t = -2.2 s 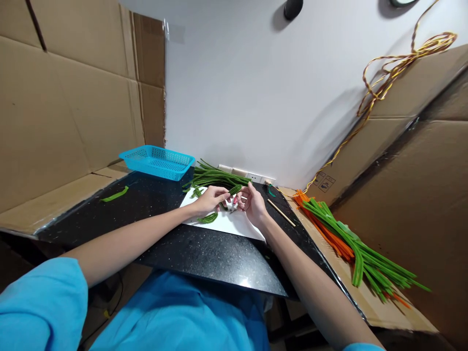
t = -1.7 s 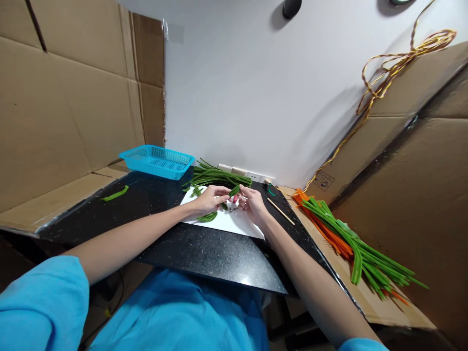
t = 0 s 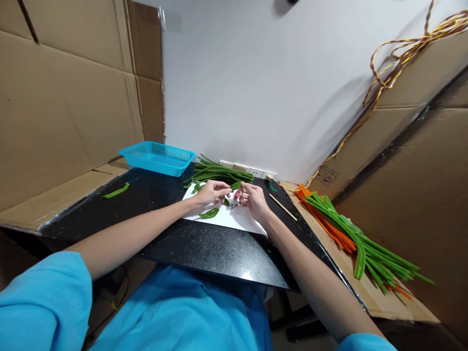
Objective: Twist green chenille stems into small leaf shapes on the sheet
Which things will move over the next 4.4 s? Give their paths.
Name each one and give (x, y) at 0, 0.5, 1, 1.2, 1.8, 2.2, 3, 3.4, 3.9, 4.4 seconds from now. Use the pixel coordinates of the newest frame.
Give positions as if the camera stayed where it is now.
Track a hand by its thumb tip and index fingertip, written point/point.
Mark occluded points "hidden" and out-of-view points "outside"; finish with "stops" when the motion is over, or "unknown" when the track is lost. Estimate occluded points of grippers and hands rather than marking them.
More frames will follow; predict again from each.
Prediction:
green chenille leaf: (236, 185) (233, 185) (233, 185) (233, 185) (234, 185) (229, 179) (225, 182) (223, 183) (230, 187) (230, 189)
left hand: (234, 190)/(231, 193) (233, 189)/(230, 196) (232, 188)/(230, 195) (232, 189)/(230, 194) (234, 188)/(231, 192) (232, 186)/(229, 189) (230, 184)/(225, 187) (231, 184)/(226, 183) (234, 187)/(230, 192) (233, 192)/(228, 195)
right hand: (239, 181)/(240, 190) (233, 184)/(238, 192) (233, 183)/(237, 193) (234, 182)/(238, 193) (234, 182)/(238, 194) (230, 185)/(232, 189) (230, 188)/(231, 189) (229, 189)/(231, 191) (234, 191)/(229, 188) (235, 192)/(228, 193)

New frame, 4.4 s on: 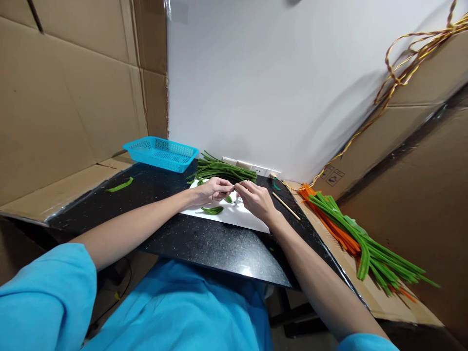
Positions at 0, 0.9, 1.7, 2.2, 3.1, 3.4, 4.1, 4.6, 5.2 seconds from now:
green chenille leaf: (233, 186) (232, 185) (231, 180) (232, 183) (233, 182) (232, 182) (252, 178) (247, 185) (247, 189)
green chenille leaf: (213, 211) (213, 211) (213, 211) (213, 211) (213, 211) (213, 211) (213, 211) (226, 196) (230, 191)
left hand: (237, 189)/(231, 192) (232, 183)/(233, 184) (229, 178)/(227, 178) (230, 175)/(228, 187) (232, 175)/(231, 184) (232, 177)/(230, 183) (201, 212)/(212, 203) (218, 200)/(215, 202) (224, 191)/(224, 192)
right hand: (238, 190)/(232, 190) (241, 187)/(238, 186) (240, 181)/(236, 189) (237, 184)/(234, 189) (239, 185)/(237, 187) (238, 183)/(237, 187) (256, 170)/(259, 183) (247, 174)/(249, 186) (248, 174)/(255, 188)

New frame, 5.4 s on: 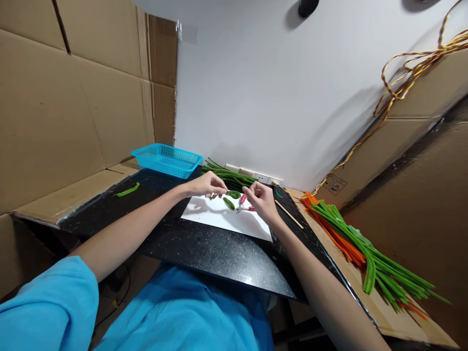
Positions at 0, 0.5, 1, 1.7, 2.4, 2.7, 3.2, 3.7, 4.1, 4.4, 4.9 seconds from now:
green chenille leaf: (249, 192) (241, 197) (247, 201) (245, 198) (244, 197) (253, 200) (239, 187) (233, 194) (226, 236) (226, 244) (234, 245)
green chenille leaf: (234, 194) (235, 193) (236, 194) (237, 198) (238, 201) (233, 211) (229, 207) stops
left hand: (228, 194)/(226, 196) (232, 197)/(230, 201) (232, 194)/(231, 198) (234, 195)/(230, 199) (235, 195)/(232, 198) (228, 204)/(227, 207) (239, 190)/(237, 192) (246, 198)/(247, 196) (240, 235)/(241, 238) (231, 239)/(242, 237) unknown
right hand: (244, 187)/(254, 196) (238, 196)/(239, 199) (238, 195)/(238, 198) (233, 194)/(234, 197) (236, 191)/(235, 197) (255, 176)/(245, 190) (245, 183)/(239, 183) (251, 198)/(251, 192) (246, 242)/(244, 234) (248, 245)/(242, 239) (247, 248)/(243, 245)

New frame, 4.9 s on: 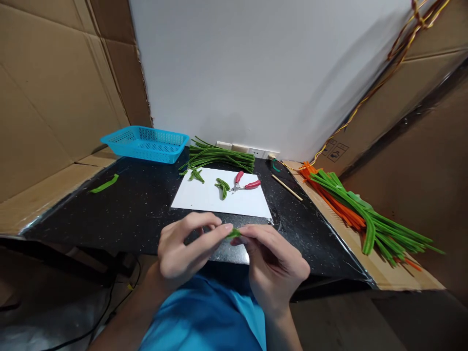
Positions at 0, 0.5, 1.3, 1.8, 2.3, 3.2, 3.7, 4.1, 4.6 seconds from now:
green chenille leaf: (230, 234) (223, 223) (221, 227) (224, 216) (222, 223) (227, 228) (226, 223) (230, 231) (234, 236)
right hand: (245, 234)/(239, 235) (250, 237)/(242, 232) (246, 233)/(234, 232) (244, 229)/(242, 223) (241, 228)/(236, 228) (244, 226)/(243, 224) (239, 228)/(240, 230) (239, 233)/(237, 236) (245, 237)/(238, 231)

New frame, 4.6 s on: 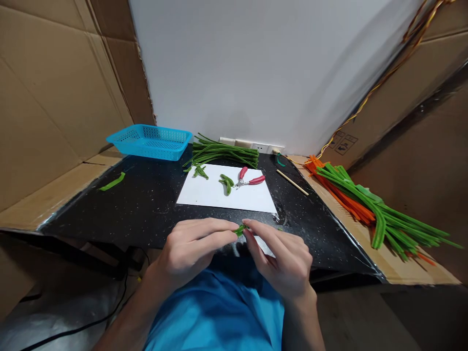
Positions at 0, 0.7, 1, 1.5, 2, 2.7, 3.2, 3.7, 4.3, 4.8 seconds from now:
green chenille leaf: (240, 230) (242, 228) (234, 226) (234, 220) (237, 221) (239, 217) (245, 219) stops
left hand: (224, 237)/(241, 242) (232, 238)/(243, 240) (236, 233)/(240, 220) (234, 218)/(236, 228) (237, 223)/(228, 237) (234, 218)/(224, 242) (237, 218)/(230, 233) (237, 219)/(230, 233) (236, 222)/(223, 239) (235, 219)/(225, 233)
right hand: (251, 231)/(243, 225) (245, 224)/(245, 221) (243, 224)/(245, 219) (242, 221)/(239, 225) (234, 221)/(236, 228) (239, 220)/(237, 224) (240, 217)/(242, 224) (239, 217)/(238, 223) (241, 215)/(240, 237) (239, 216)/(237, 235)

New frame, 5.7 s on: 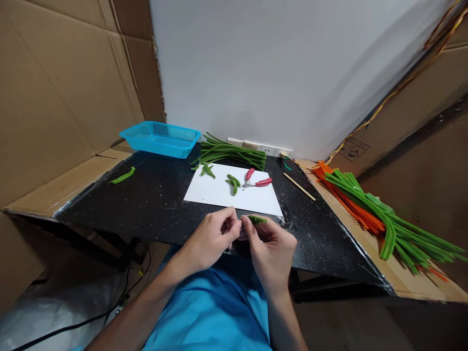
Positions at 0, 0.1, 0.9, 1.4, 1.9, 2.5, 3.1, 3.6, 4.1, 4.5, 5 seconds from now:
green chenille leaf: (254, 219) (251, 219) (250, 217) (250, 220) (242, 213) (248, 189) (246, 182) (249, 195) stops
green chenille leaf: (235, 180) (235, 180) (235, 180) (235, 180) (235, 180) (235, 180) (235, 180) (235, 180) (235, 180) (230, 176) (226, 171)
red-handled cutting pliers: (253, 180) (253, 180) (253, 180) (253, 180) (253, 180) (253, 180) (252, 178) (251, 177) (247, 177) (242, 173) (250, 173)
left hand: (245, 222)/(235, 234) (245, 224)/(232, 234) (245, 214)/(241, 217) (245, 218)/(243, 220) (237, 209)/(242, 207) (220, 173)/(221, 175) (194, 155)/(199, 154) (197, 162)/(196, 162) (202, 159)/(200, 163) (201, 165)/(201, 166) (198, 153)/(199, 156)
right hand: (244, 218)/(242, 221) (244, 218)/(241, 221) (254, 214)/(250, 210) (254, 214)/(251, 219) (258, 212)/(253, 210) (259, 187)/(252, 187) (245, 174)/(243, 179) (257, 179)/(248, 179) (266, 183)/(244, 170) (256, 178)/(238, 169) (255, 174)/(249, 171)

